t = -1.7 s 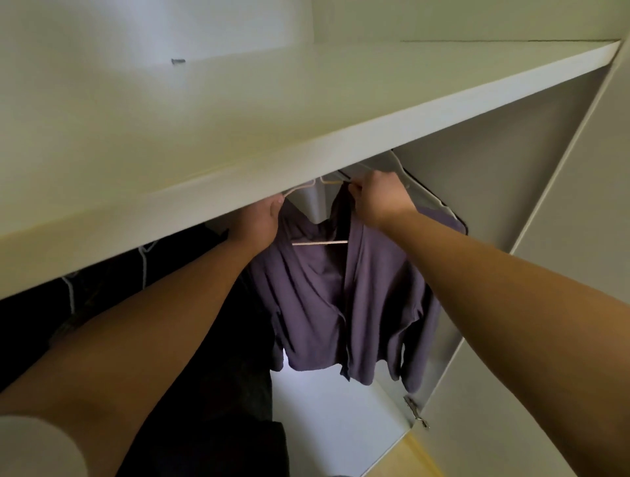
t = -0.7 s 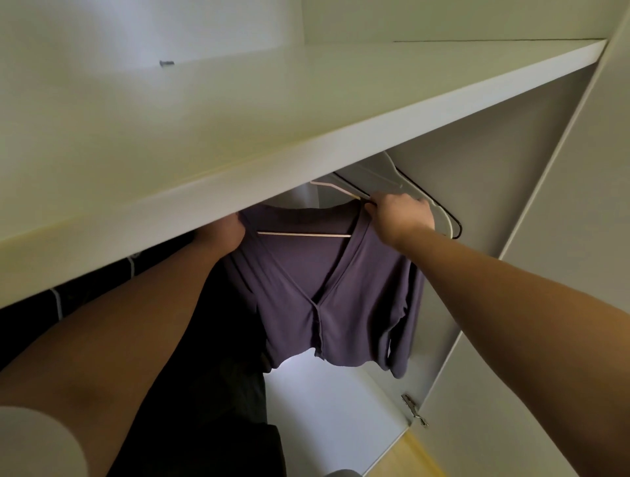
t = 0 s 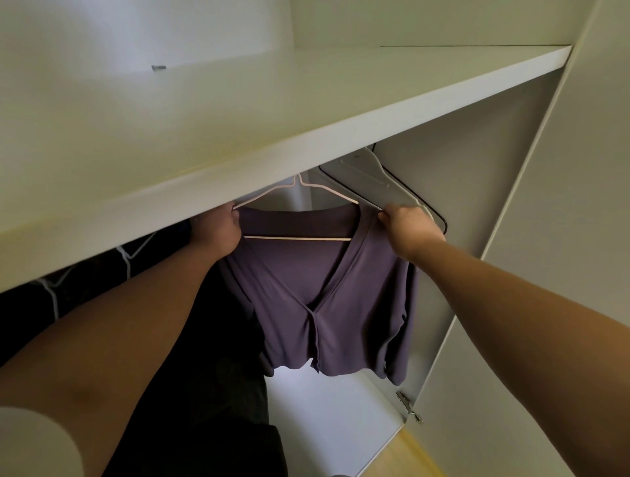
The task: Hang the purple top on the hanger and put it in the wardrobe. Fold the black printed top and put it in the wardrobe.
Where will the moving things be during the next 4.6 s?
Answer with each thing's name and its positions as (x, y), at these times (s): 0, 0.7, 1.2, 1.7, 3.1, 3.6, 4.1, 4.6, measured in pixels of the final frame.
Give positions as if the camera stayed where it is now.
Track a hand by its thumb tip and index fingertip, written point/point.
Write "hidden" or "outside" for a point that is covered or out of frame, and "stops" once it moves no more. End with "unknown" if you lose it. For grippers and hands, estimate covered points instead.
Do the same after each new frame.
purple cardigan top: (320, 290) (323, 301) (337, 341) (325, 364) hidden hidden hidden hidden
pink wire hanger: (298, 204) (309, 209) (293, 218) (283, 232) hidden hidden hidden hidden
left hand: (233, 209)/(230, 215) (293, 179)/(289, 181) (273, 174)/(273, 187) (261, 181)/(253, 185) unknown
right hand: (383, 211)/(390, 218) (361, 225)/(374, 229) (324, 251)/(340, 259) (302, 265)/(316, 269) unknown

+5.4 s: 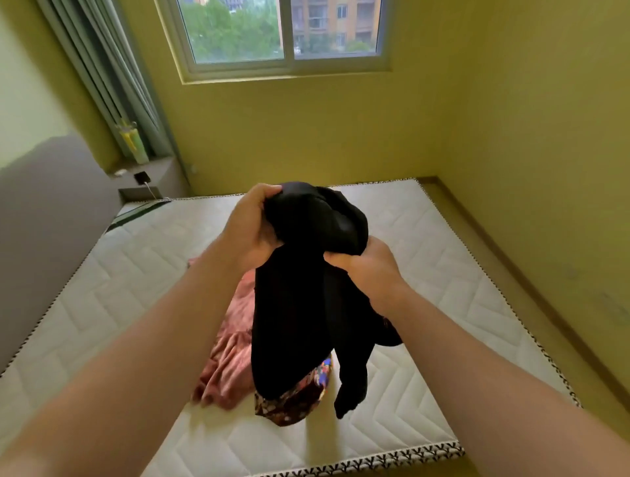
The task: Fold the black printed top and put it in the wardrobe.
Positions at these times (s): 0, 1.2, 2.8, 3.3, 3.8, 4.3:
black top with colorful print: (307, 295) (427, 269) (415, 309) (411, 311) (392, 302) (425, 347)
left hand: (283, 191)/(299, 193) (407, 193)/(400, 172) (381, 290)/(372, 295) (420, 279)/(424, 274) (414, 198)/(418, 192) (426, 237)/(410, 195)
right hand: (326, 253)/(336, 242) (482, 158)/(498, 163) unknown

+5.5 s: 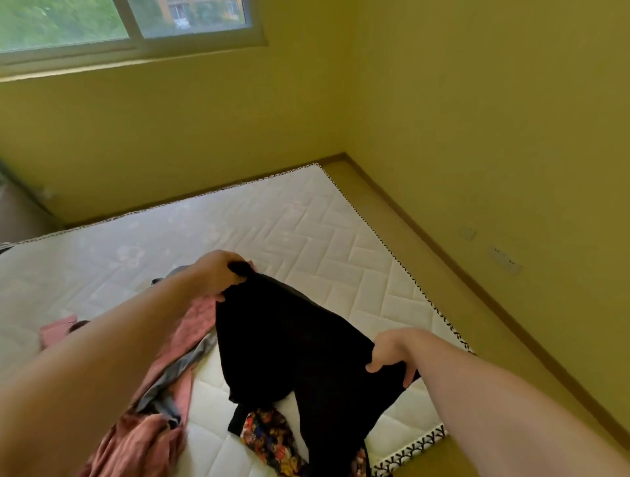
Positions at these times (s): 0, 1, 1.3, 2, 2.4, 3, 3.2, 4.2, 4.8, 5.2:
black top with colorful print: (310, 354) (292, 337) (248, 122) (287, 259) (304, 308) (317, 346) (320, 350) (309, 352) stops
left hand: (239, 277)/(246, 275) (221, 269)/(212, 267) (95, 31)/(98, 16) (230, 305)/(235, 305) (246, 390)/(251, 395) (262, 474)/(267, 474) outside (409, 354)/(405, 360) (434, 286)/(431, 292) (428, 256)/(425, 262)
right hand: (371, 371)/(377, 360) (356, 231)/(350, 233) (366, 29)/(353, 14) (367, 261)/(361, 260) (381, 343)/(375, 343) (414, 421)/(412, 423) (414, 442)/(408, 435) (475, 303)/(478, 307) (464, 248)/(461, 250) (447, 211)/(445, 214)

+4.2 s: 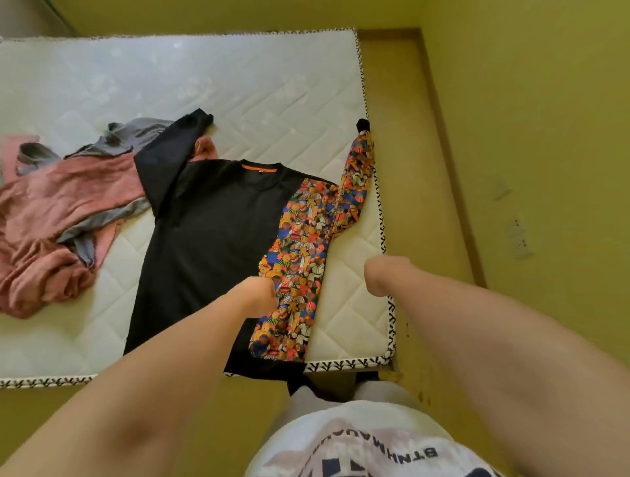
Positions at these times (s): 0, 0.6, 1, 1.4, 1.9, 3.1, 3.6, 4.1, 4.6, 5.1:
black top with colorful print: (241, 256) (241, 256) (241, 256) (241, 256) (242, 251) (242, 245) (240, 249) (240, 264) (249, 272) (244, 300)
left hand: (273, 297)/(268, 301) (359, 239)/(354, 243) (372, 199)/(366, 206) (357, 156)/(356, 159) (361, 140)/(357, 145) (310, 123)/(295, 137) (277, 166)/(267, 174) (249, 204)/(237, 221) (201, 222)/(201, 241) (217, 238)/(209, 254)
right hand: (383, 278)/(379, 284) (434, 208)/(429, 209) (446, 148)/(442, 151) (395, 107)/(395, 105) (366, 121)/(366, 124) (303, 108)/(296, 107) (269, 141)/(266, 141) (247, 172)/(246, 173) (210, 203)/(211, 204) (207, 207)/(208, 205)

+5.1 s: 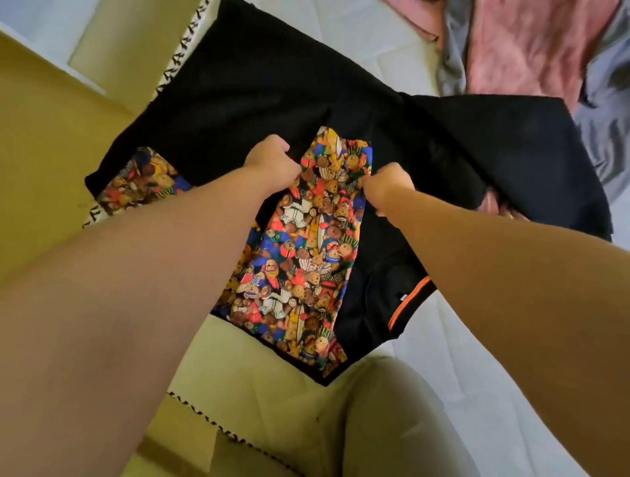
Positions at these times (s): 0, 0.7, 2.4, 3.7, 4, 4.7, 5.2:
black top with colorful print: (285, 182) (263, 214) hidden (278, 207) (277, 191) (312, 180) (308, 182)
left hand: (298, 169)/(285, 147) (234, 317)/(221, 310) unknown
right hand: (367, 178)/(378, 182) (306, 373)/(322, 371) unknown

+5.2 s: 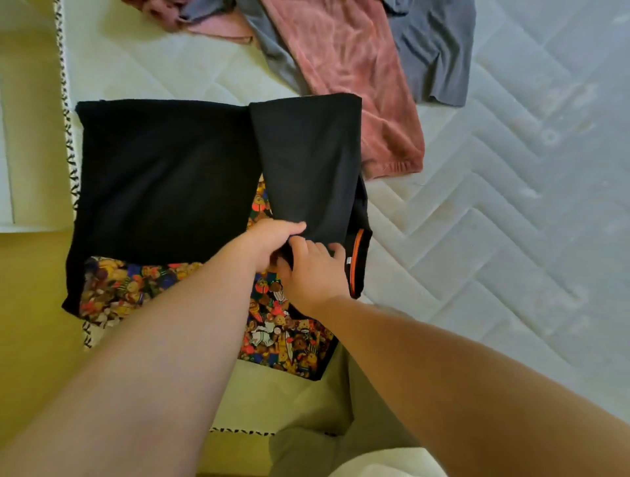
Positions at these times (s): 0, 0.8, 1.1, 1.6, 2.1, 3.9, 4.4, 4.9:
black top with colorful print: (212, 211) (210, 230) (209, 224) (231, 216) (250, 209) (195, 231) (211, 237) (255, 266)
left hand: (309, 223)/(294, 231) (246, 314)/(243, 308) (247, 199)/(234, 195) unknown
right hand: (282, 256)/(288, 246) (305, 283)/(323, 270) (329, 160)/(347, 170) unknown

